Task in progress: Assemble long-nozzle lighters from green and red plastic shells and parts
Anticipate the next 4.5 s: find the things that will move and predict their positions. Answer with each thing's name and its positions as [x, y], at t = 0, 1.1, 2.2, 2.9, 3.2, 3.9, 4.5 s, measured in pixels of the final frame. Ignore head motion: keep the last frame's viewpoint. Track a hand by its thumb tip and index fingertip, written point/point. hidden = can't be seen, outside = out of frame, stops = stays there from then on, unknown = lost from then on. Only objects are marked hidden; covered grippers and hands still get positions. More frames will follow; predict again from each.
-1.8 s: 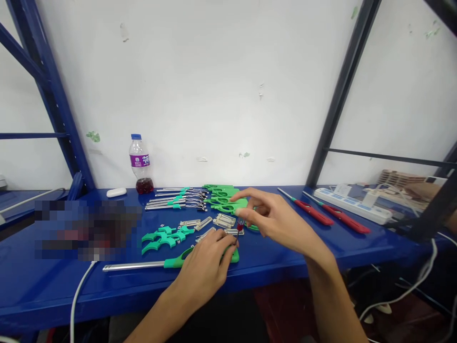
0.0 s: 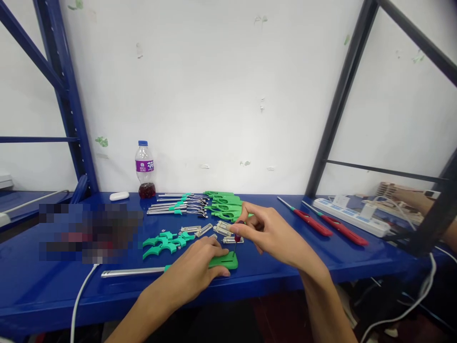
green long-nozzle lighter: [170, 269] [212, 228] [290, 215] stops
green lighter shell half: hidden hidden [262, 235] [262, 237] [263, 239] [267, 239] [238, 260]
green lighter shell half: hidden hidden [262, 230] [262, 234] [263, 235] [266, 236] [241, 245]
small dark-handled screwdriver: [239, 235] [249, 228] hidden hidden hidden hidden hidden
left hand: [228, 271]/[232, 255] [212, 235]/[234, 213] [190, 232]/[188, 200] [190, 226]/[195, 223] [187, 226]/[188, 226] [183, 211]/[186, 209] [180, 217]/[180, 210]
right hand: [229, 228]/[243, 233] [222, 231]/[221, 236] [297, 221]/[302, 227] [276, 245]/[277, 234] [277, 247]/[281, 240] [282, 246]/[289, 248] [258, 249]/[257, 243]

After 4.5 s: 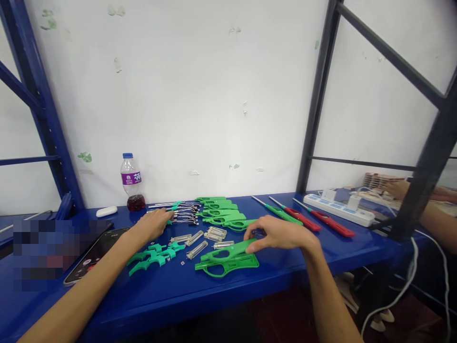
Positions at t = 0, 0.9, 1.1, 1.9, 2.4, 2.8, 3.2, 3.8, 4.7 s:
green lighter shell half: [228, 266] [227, 263] [227, 263] [222, 275] stops
green lighter shell half: [232, 250] [275, 236] stops
metal nozzle with teal collar and wires: [170, 221] [168, 246] [167, 254] [182, 282] stops
right hand: [245, 252]/[247, 246] [269, 245]/[263, 232] [260, 253]/[253, 235] [239, 280]/[239, 263] [240, 277]/[241, 264] stops

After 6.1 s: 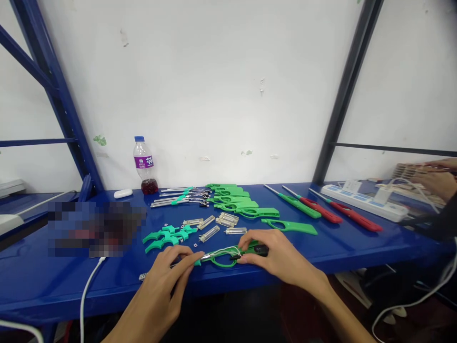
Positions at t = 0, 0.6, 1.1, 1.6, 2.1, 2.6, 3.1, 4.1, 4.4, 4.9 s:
metal nozzle with teal collar and wires: [196, 262] [193, 259] [194, 255] [193, 255] [203, 253] [196, 255] [193, 256] [167, 260] [166, 260] [165, 255]
teal plastic trigger: hidden hidden [175, 233] [181, 230] [209, 244] [198, 233] [193, 231] [213, 250] [210, 249] [205, 247]
left hand: [191, 265]/[205, 253] [179, 226]/[188, 216] [180, 229]/[189, 224] [187, 220]/[195, 221] [202, 237]/[210, 243] [198, 238]/[199, 234] [191, 221]/[189, 205] [223, 246]/[226, 249] [219, 245]/[220, 250] [216, 234]/[216, 242]
right hand: [237, 261]/[241, 253] [237, 257]/[238, 255] [240, 251]/[238, 253] stops

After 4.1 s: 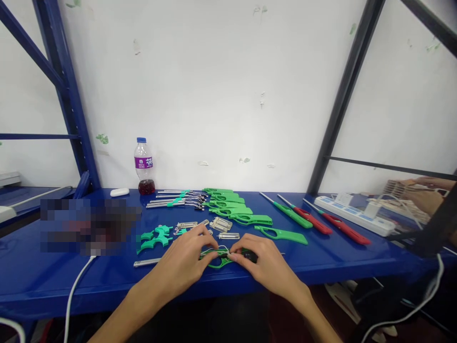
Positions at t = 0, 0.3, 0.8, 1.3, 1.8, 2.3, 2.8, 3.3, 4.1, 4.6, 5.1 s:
metal nozzle with teal collar and wires: [159, 260] [158, 261] [158, 255] [190, 253] [198, 252] [198, 253] [201, 251] [199, 249] [149, 258] stops
teal plastic trigger: [205, 253] [202, 252] [197, 249] [192, 246] [206, 248] [204, 249] [202, 249] [200, 249] [209, 255] [213, 256] [216, 253]
left hand: [215, 250]/[217, 253] [211, 249]/[212, 254] [208, 237]/[208, 245] [197, 230]/[209, 225] [209, 233]/[221, 227] [194, 237]/[206, 232] [192, 244]/[215, 235] [205, 241]/[215, 245] [200, 249]/[209, 252] [204, 249]/[208, 256] [205, 246]/[208, 252]

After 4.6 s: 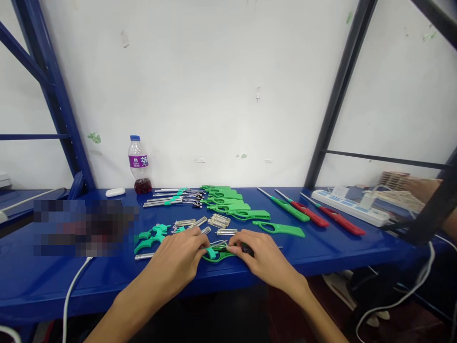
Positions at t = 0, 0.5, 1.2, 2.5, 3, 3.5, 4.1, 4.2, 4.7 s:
green lighter shell half: [224, 253] [224, 253] [227, 253] [228, 254] [229, 256] [231, 257] stops
metal nozzle with teal collar and wires: [149, 255] [146, 257] [156, 256] [156, 255] [158, 251] [162, 250] [165, 248] stops
teal plastic trigger: [211, 252] [213, 249] [221, 248] [219, 250] [219, 251] [221, 251] stops
small dark-handled screwdriver: [246, 249] [246, 248] [247, 248] [250, 248] [253, 247] stops
left hand: [201, 246]/[206, 252] [203, 243]/[206, 248] [211, 244]/[214, 248] [208, 243]/[212, 250] [209, 244]/[214, 251] [205, 246]/[213, 254] [217, 253]/[217, 254] stops

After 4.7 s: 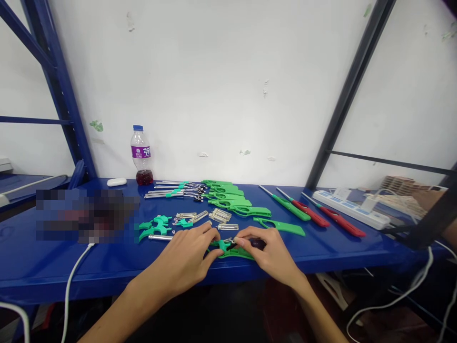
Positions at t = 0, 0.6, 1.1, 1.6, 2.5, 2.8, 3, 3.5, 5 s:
right hand: [235, 240]/[233, 245] [235, 240]/[234, 244] [234, 237]/[233, 242] [238, 247]/[236, 249] [242, 242]/[240, 246] [243, 241]/[239, 246] [241, 241]/[238, 246] [237, 239]/[236, 246] [236, 250]/[236, 254]

